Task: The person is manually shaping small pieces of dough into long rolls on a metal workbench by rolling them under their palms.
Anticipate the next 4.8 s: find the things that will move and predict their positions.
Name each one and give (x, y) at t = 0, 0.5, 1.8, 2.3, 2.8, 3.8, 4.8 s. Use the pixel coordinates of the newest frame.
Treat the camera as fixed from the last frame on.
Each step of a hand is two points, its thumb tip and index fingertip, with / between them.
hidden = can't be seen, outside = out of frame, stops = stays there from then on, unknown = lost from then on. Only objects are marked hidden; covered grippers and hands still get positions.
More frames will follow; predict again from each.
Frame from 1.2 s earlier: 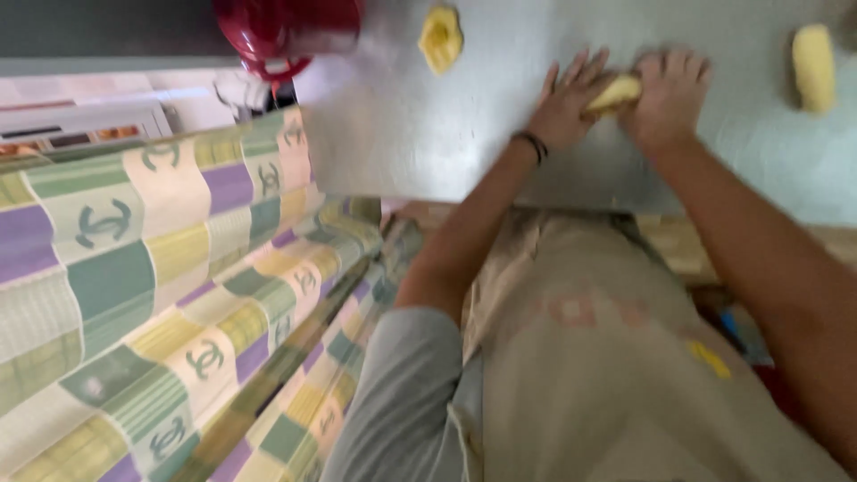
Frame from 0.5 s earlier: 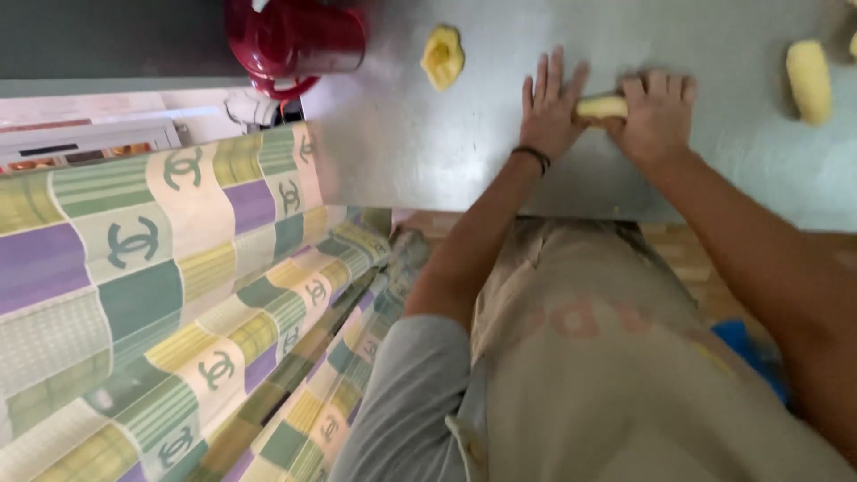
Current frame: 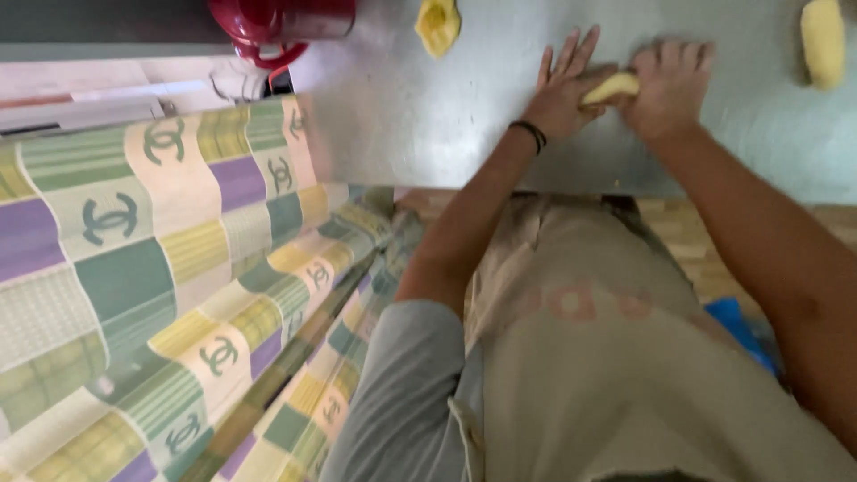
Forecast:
yellow dough roll: (615, 86) (610, 110) (770, 45) (774, 7) stops
yellow dough piece: (437, 24) (437, 24) (539, 57) (616, 73) (604, 72) (589, 110) (595, 113)
left hand: (600, 111)/(613, 72) (596, 118)/(614, 80) (541, 64)/(537, 31) (613, 71)/(619, 54) (591, 86)/(594, 47) (581, 107)/(580, 52) (592, 118)/(604, 81)
right hand: (598, 98)/(636, 75) (601, 110)/(629, 91) (775, 49)/(778, 46) (611, 70)/(637, 17) (600, 90)/(622, 56) (585, 102)/(615, 79) (599, 109)/(614, 85)

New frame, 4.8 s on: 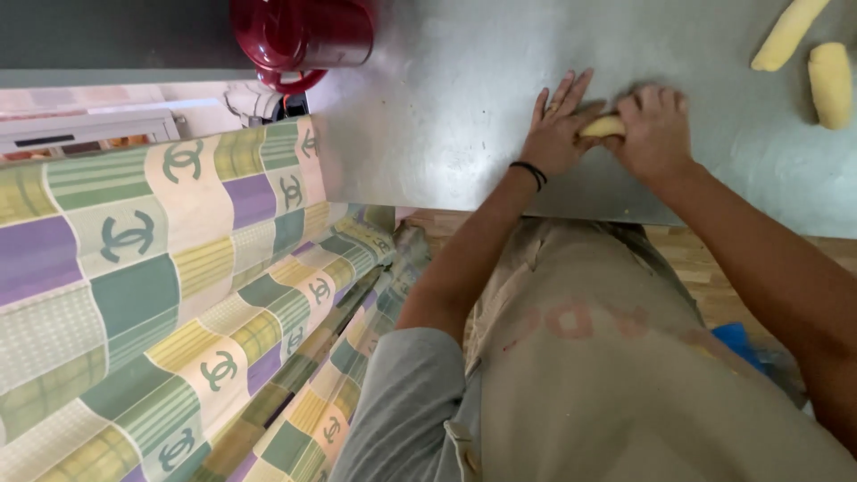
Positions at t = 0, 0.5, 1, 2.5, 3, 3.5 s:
yellow dough piece: (605, 127) (584, 132) hidden hidden hidden hidden
left hand: (602, 132)/(615, 95) (585, 145)/(586, 94) (519, 158)/(501, 120) (393, 111)/(359, 104) (428, 206)/(453, 206) (512, 237)/(516, 242)
right hand: (609, 124)/(626, 101) (581, 110)/(603, 80) unknown

